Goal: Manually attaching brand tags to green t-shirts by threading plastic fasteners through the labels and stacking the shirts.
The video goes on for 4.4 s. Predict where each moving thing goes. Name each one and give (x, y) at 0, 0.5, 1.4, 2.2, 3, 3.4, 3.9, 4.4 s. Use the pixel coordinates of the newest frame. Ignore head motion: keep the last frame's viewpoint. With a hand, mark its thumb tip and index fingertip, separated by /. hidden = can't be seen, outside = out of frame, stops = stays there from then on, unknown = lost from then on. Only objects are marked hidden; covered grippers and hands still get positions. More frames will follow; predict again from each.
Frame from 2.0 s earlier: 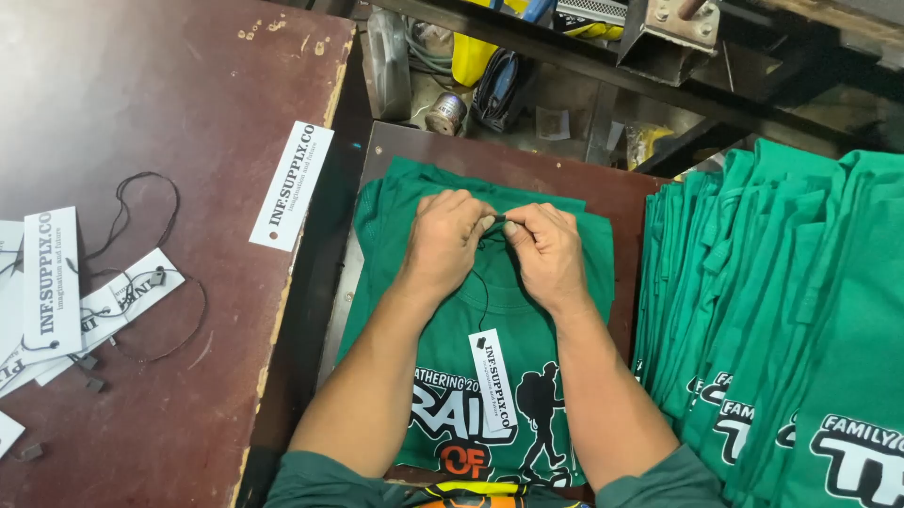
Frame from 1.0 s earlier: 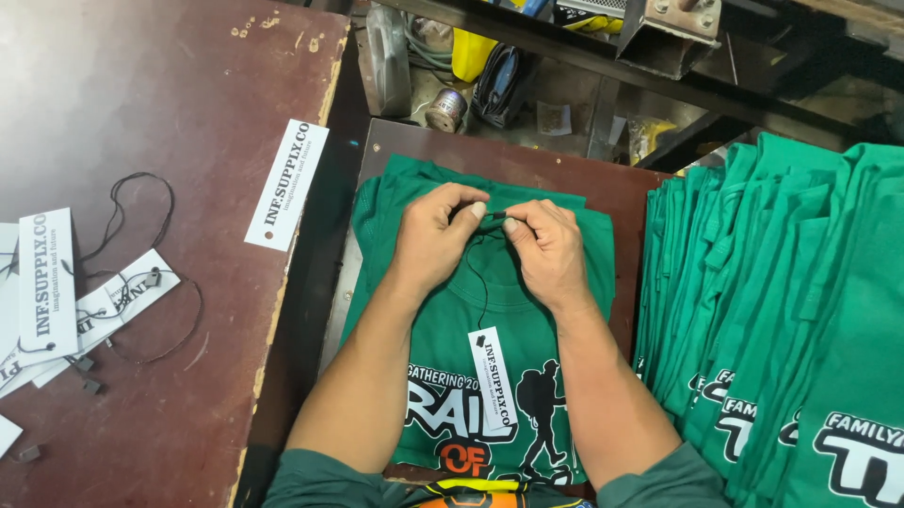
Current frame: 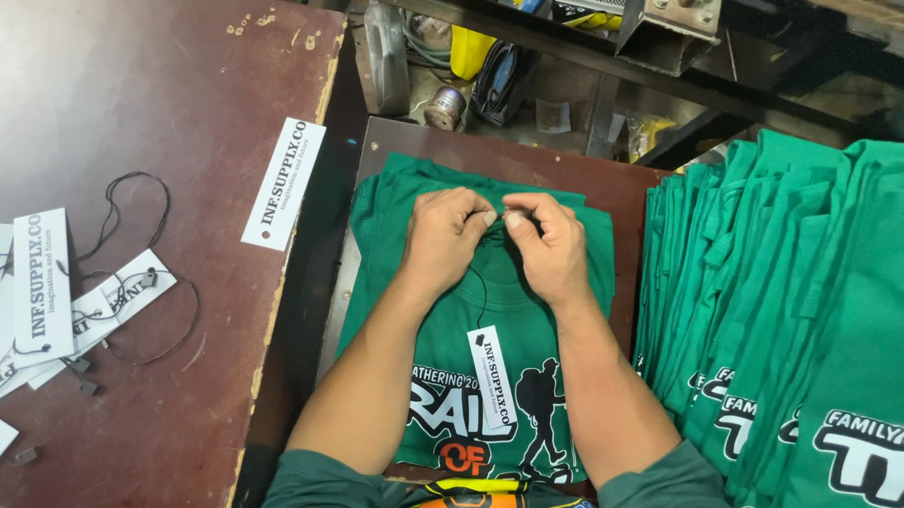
white brand tag with black cord: (490, 377) (492, 375) (497, 286) (496, 250) (498, 271) stops
left hand: (493, 216)/(490, 215) (495, 214)/(492, 214) (485, 210)/(489, 198) (508, 177)/(501, 172) (551, 501)/(575, 440) (537, 475)/(556, 453) (520, 467)/(554, 440) (497, 415)/(515, 389)
right hand: (511, 213)/(506, 206) (506, 211)/(509, 220) (648, 235)/(636, 233) (629, 336)/(613, 338) (597, 380)/(587, 377) (607, 392)/(597, 376) (601, 385)/(598, 364) (646, 429)/(645, 396)

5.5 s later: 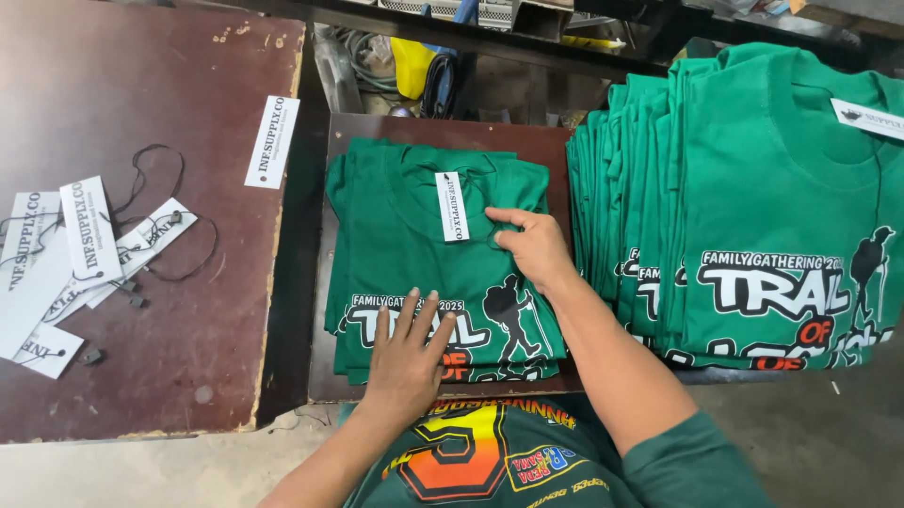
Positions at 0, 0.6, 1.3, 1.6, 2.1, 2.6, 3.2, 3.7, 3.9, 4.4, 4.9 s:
green printed t-shirt: (445, 268) (444, 264) outside outside (897, 231) outside outside outside outside (561, 198) (561, 198)
white brand tag with black cord: (452, 206) (451, 207) outside (898, 128) (881, 130) (891, 132) (881, 139) (876, 136) (876, 136) (876, 136) hidden
white brand tag with black cord: (90, 230) (90, 230) (90, 230) (90, 230) (90, 230) (90, 230) (90, 230) (90, 230) (90, 230) (90, 230) (146, 223)
left hand: (432, 357)/(451, 318) (421, 353)/(446, 320) outside (850, 328)/(871, 282) (791, 108)/(764, 96) (804, 132)/(768, 121) (797, 134)/(799, 40) (839, 146)/(803, 61) (849, 147)/(802, 62) (701, 170)/(675, 86) (168, 178)/(145, 156)

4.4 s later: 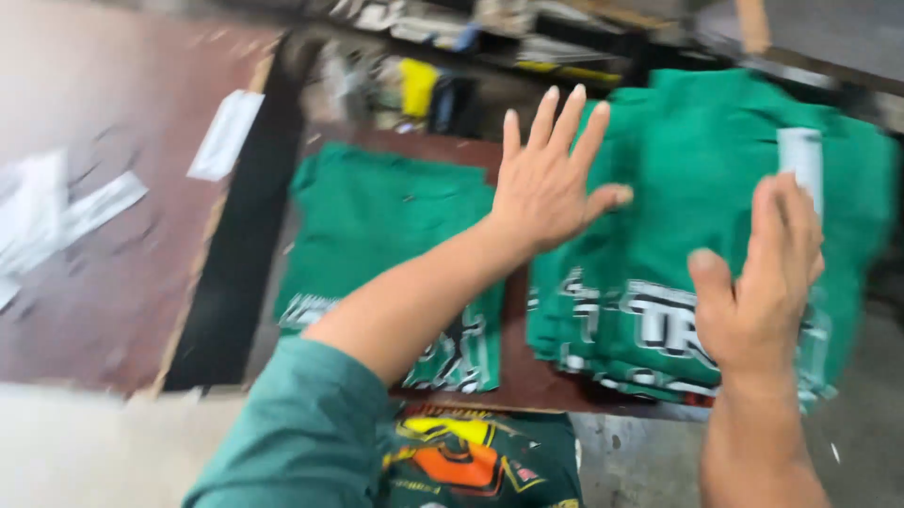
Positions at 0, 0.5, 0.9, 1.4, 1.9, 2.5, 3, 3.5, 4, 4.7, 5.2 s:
white brand tag with black cord: (42, 198) (86, 196) (119, 196) (123, 209) (165, 271) outside outside outside (363, 47) (337, 153) (324, 186)
left hand: (627, 195)/(601, 111) (111, 157)/(92, 135) (41, 158)/(39, 144) (93, 180)/(92, 173) (123, 180)/(93, 153) (115, 175)/(93, 161) (128, 179)/(89, 149) (101, 178)/(83, 146) (311, 140)/(253, 88) (363, 177)/(380, 172) (347, 204)/(360, 197)
right hand: (702, 258)/(767, 189) (279, 199)/(263, 151) (143, 208)/(115, 178) (158, 212)/(133, 189) (190, 237)/(183, 235) (210, 37)/(212, 37) (236, 33)/(238, 36) (336, 57)/(333, 57) (394, 101)/(395, 102) (421, 210)/(408, 204) (463, 238)/(458, 233)

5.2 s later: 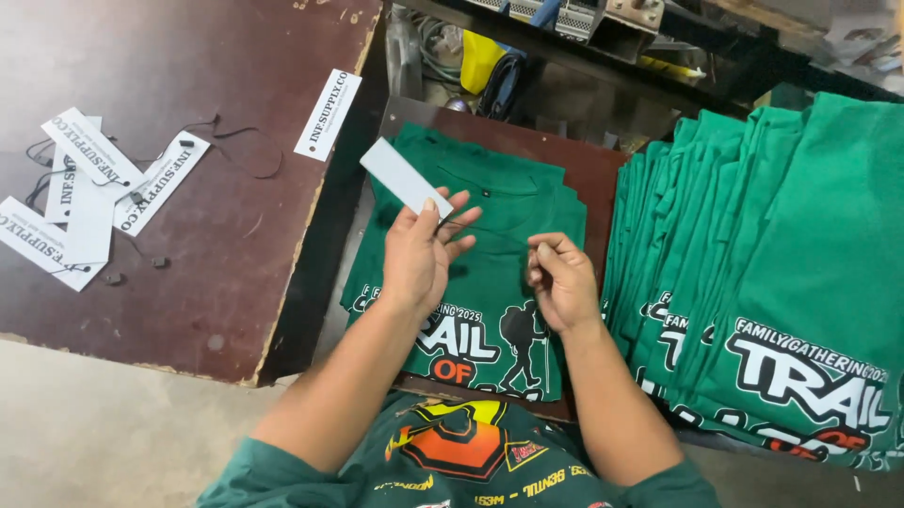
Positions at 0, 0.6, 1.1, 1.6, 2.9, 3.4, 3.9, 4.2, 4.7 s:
white brand tag with black cord: (405, 181) (404, 246) (397, 248) stops
left hand: (431, 204)/(442, 196) (507, 280)/(507, 250) (474, 263)/(473, 259) (492, 274)/(489, 257) (473, 165)/(474, 165) (489, 172)/(473, 185) (484, 187)/(473, 188) stops
right hand: (537, 247)/(532, 241) (508, 263)/(507, 252) (513, 248)/(513, 241) (500, 255)/(508, 247) (487, 193)/(492, 192) (490, 178)/(494, 182) (491, 192)/(496, 193) (495, 188)/(497, 191) (495, 186)/(498, 191)

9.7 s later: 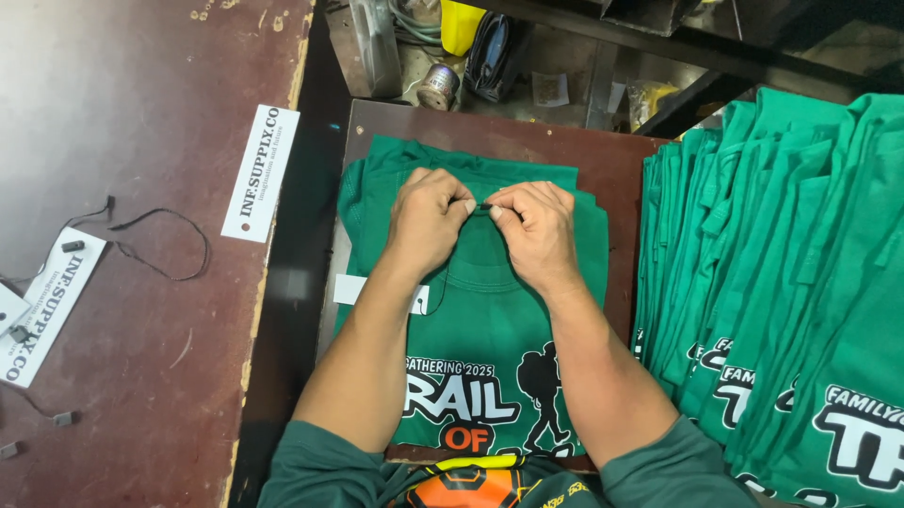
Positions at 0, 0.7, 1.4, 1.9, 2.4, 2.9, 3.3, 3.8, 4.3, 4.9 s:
white brand tag with black cord: (381, 294) (381, 296) (383, 295) (382, 295) (382, 295) (382, 295) (382, 296) (392, 294) (467, 241) (509, 260)
left hand: (470, 204)/(467, 207) (474, 206)/(469, 209) (479, 204)/(473, 204) (475, 204)/(471, 209) (478, 206)/(474, 207) (477, 205)/(470, 209) (483, 206)/(479, 203) (468, 194)/(481, 189) (466, 164)/(472, 157) (590, 443)/(594, 404)
right hand: (492, 206)/(492, 212) (491, 207)/(494, 213) (496, 219)/(503, 195) (494, 219)/(501, 195) (495, 217)/(502, 196) (494, 216)/(502, 197) (488, 211)/(493, 204) (575, 200)/(563, 204) (629, 302)/(614, 304) (623, 309)/(609, 313)

